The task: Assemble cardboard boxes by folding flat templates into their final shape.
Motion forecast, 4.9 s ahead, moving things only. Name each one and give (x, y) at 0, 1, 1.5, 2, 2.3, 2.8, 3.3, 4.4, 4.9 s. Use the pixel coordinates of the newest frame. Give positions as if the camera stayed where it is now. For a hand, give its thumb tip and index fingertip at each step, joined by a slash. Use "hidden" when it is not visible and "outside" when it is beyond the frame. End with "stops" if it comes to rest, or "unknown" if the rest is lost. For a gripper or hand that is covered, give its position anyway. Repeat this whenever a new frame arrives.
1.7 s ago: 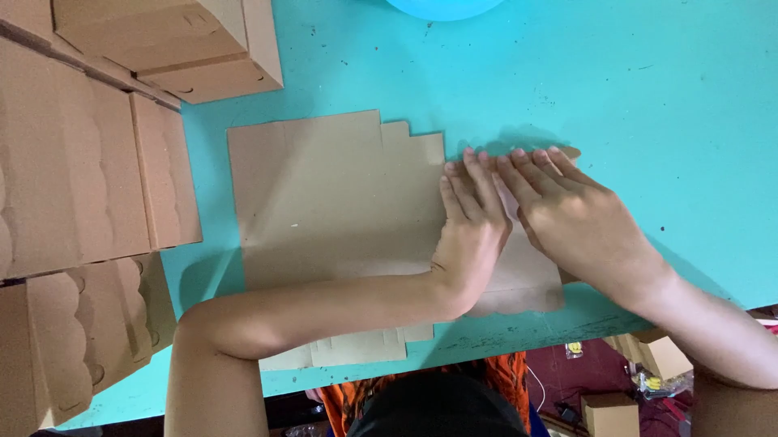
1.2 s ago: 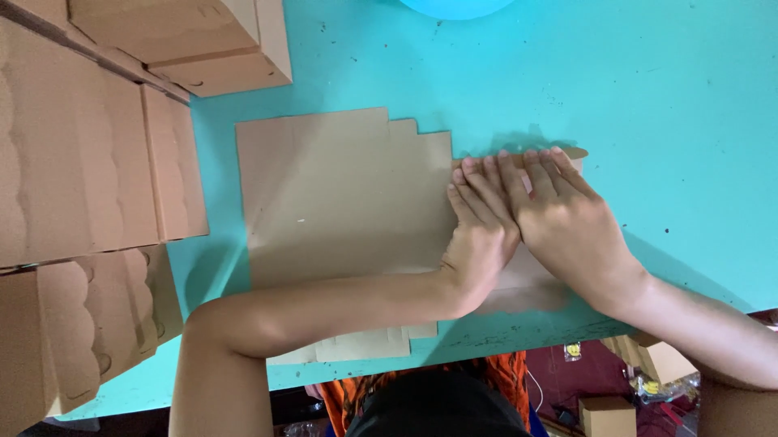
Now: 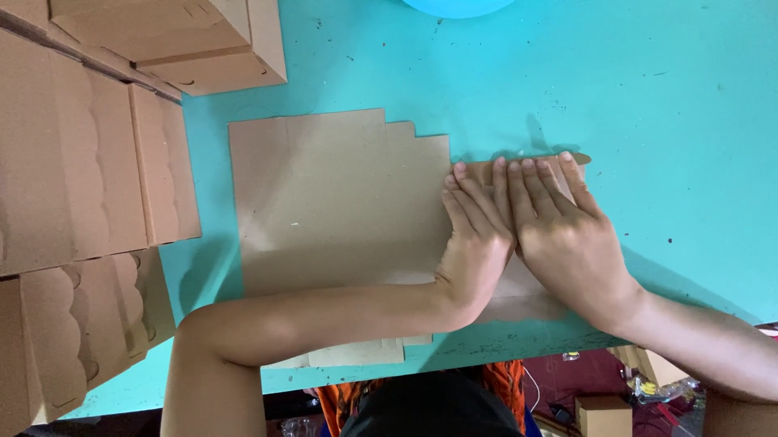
brown cardboard box template: (396, 231) (403, 232) (403, 231) (404, 229) (404, 226) (398, 213) (397, 203) (399, 177) (397, 177)
left hand: (482, 200)/(496, 161) (481, 193)/(477, 167) (486, 192)/(478, 166) (480, 187)/(491, 161) (484, 199)/(488, 159) (492, 317)/(508, 213) (501, 271)/(517, 185) (514, 237)/(506, 162) (507, 227)/(480, 140)
right hand: (510, 202)/(506, 170) (530, 190)/(516, 171) (531, 190)/(523, 168) (523, 187)/(510, 169) (511, 188)/(497, 169) (507, 199)/(508, 197) (511, 227)/(519, 216) (534, 230)/(527, 229) (524, 223)/(546, 207)

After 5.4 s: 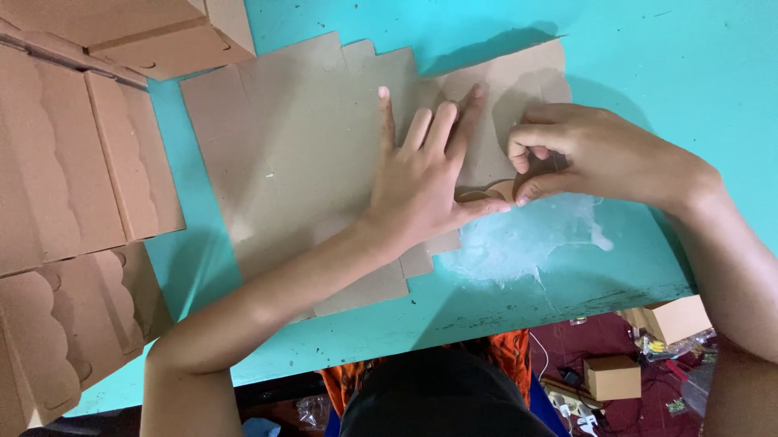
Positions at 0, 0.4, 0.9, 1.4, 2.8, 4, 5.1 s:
brown cardboard box template: (374, 158) (375, 157) (375, 154) (374, 153) (406, 130) (427, 116) (432, 115)
left hand: (518, 203)/(478, 89) (509, 201)/(482, 96) (491, 206)/(500, 102) (469, 219)/(502, 100) (498, 201)/(504, 122) (508, 237)/(515, 107) (469, 188)/(487, 88)
right hand: (515, 202)/(539, 180) (509, 202)/(531, 183) (538, 193)/(529, 173) (537, 194)/(545, 168) (547, 153)/(565, 157) (490, 228)/(475, 190) (468, 191)/(492, 170)

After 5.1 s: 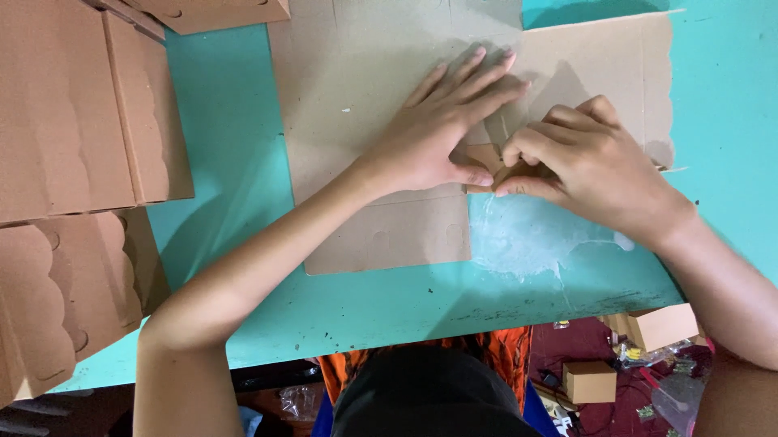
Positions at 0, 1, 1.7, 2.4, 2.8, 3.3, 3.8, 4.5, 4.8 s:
brown cardboard box template: (464, 107) (468, 106) (469, 106) (468, 103) (475, 106) (513, 116) stops
left hand: (492, 185)/(524, 85) (478, 195)/(532, 83) (502, 184)/(532, 83) (503, 181)/(534, 84) (512, 171)/(532, 88) (455, 274)/(482, 155) (450, 271)/(476, 168) (452, 267)/(467, 164) (456, 269)/(469, 166)
right hand: (494, 188)/(522, 169) (514, 185)/(524, 173) (511, 183)/(513, 169) (509, 181)/(511, 171) (512, 185)/(530, 183) (557, 169)/(593, 178) (523, 209)/(518, 163) (469, 269)/(458, 214) (474, 257)/(461, 229)

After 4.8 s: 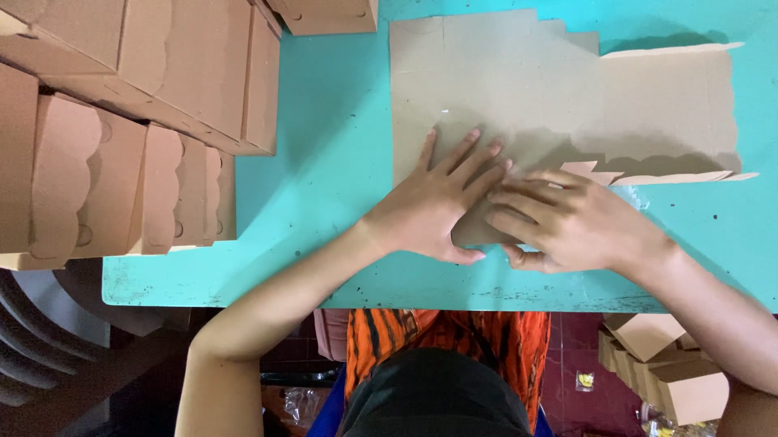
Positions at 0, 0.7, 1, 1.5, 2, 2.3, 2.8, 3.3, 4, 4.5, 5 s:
left hand: (485, 261)/(507, 163) (491, 165)/(480, 90) (485, 166)/(508, 127) (491, 192)/(514, 114) (489, 195)/(516, 113) (492, 205)/(506, 104) (494, 214)/(488, 88) (496, 217)/(489, 91) (498, 210)/(498, 93) (466, 219)/(503, 98) (484, 224)/(516, 120)
right hand: (503, 240)/(494, 212) (518, 183)/(515, 123) (519, 177)/(512, 130) (508, 190)/(509, 140) (532, 136)/(531, 142) (519, 224)/(495, 201) (531, 167)/(521, 118) (533, 155)/(513, 117) (501, 199)/(506, 171) (536, 205)/(522, 176) (530, 166)/(536, 129)

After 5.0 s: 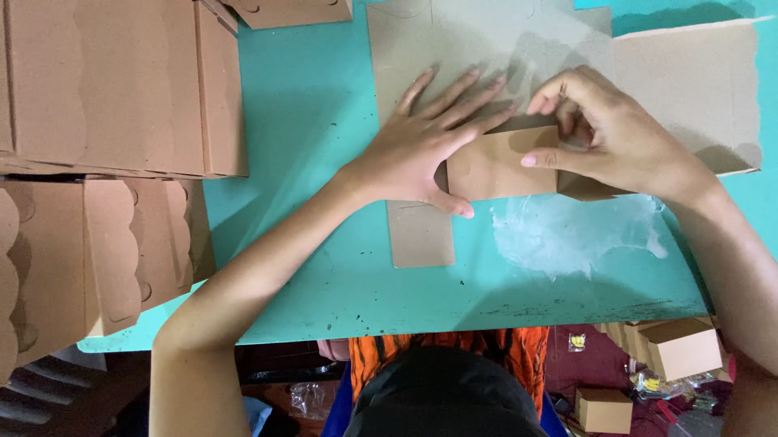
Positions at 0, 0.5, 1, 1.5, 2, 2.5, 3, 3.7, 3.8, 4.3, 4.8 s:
brown cardboard box template: (553, 106) (606, 81) (640, 59) (631, 69) (621, 74) (618, 73) (618, 81) (625, 83) (624, 82) (624, 93) (618, 95)
left hand: (479, 224)/(510, 107) (502, 169)/(527, 129) (491, 256)/(555, 142) (498, 253)/(540, 134) (491, 255)/(530, 132) (492, 251)/(535, 127) (492, 248)/(525, 125) (490, 254)/(541, 139) (493, 259)/(527, 149) (504, 186)/(537, 142) (502, 153)/(504, 88)
right hand: (528, 161)/(533, 117) (570, 144)/(570, 125) (614, 123)/(614, 109) (601, 127)/(623, 127) (536, 182)/(517, 163) (527, 239)/(497, 167) (528, 241)/(492, 166) (529, 227)/(511, 187) (532, 220)/(525, 192) (551, 141)/(552, 151) (503, 188)/(520, 103)

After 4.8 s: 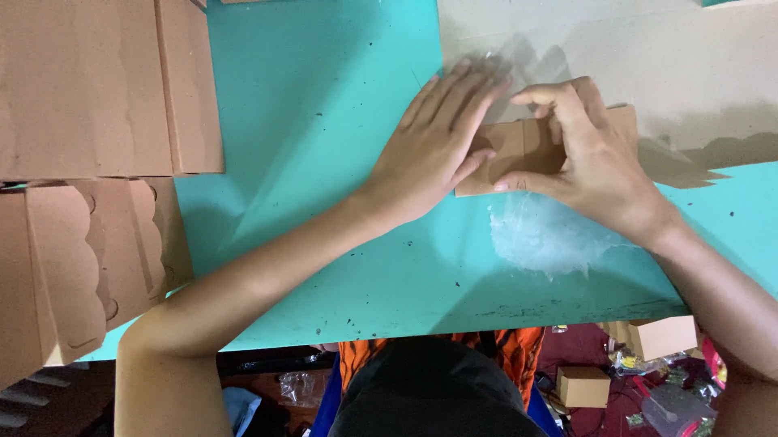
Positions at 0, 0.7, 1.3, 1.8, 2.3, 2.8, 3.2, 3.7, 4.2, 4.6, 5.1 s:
brown cardboard box template: (622, 91) (615, 81) (612, 77) (615, 76) (626, 85) (642, 138) (618, 226) (594, 178) (577, 158) (561, 146) (566, 148)
left hand: (495, 150)/(499, 79) (488, 190)/(507, 104) (476, 190)/(510, 101) (474, 193)/(513, 96) (467, 191)/(516, 103) (501, 248)/(517, 153) (471, 266)/(486, 211) (440, 158)/(409, 43) (421, 150)/(421, 84) (412, 133)/(422, 127) (413, 164)/(428, 134)
right hand: (496, 189)/(516, 96) (495, 183)/(537, 163) (485, 181)/(524, 155) (491, 179)/(517, 157) (494, 181)/(517, 123) (542, 142)/(554, 124) (524, 182)/(520, 154) (465, 145)/(460, 54) (450, 128)/(453, 98) (462, 115)/(441, 116) (449, 146)/(431, 118)

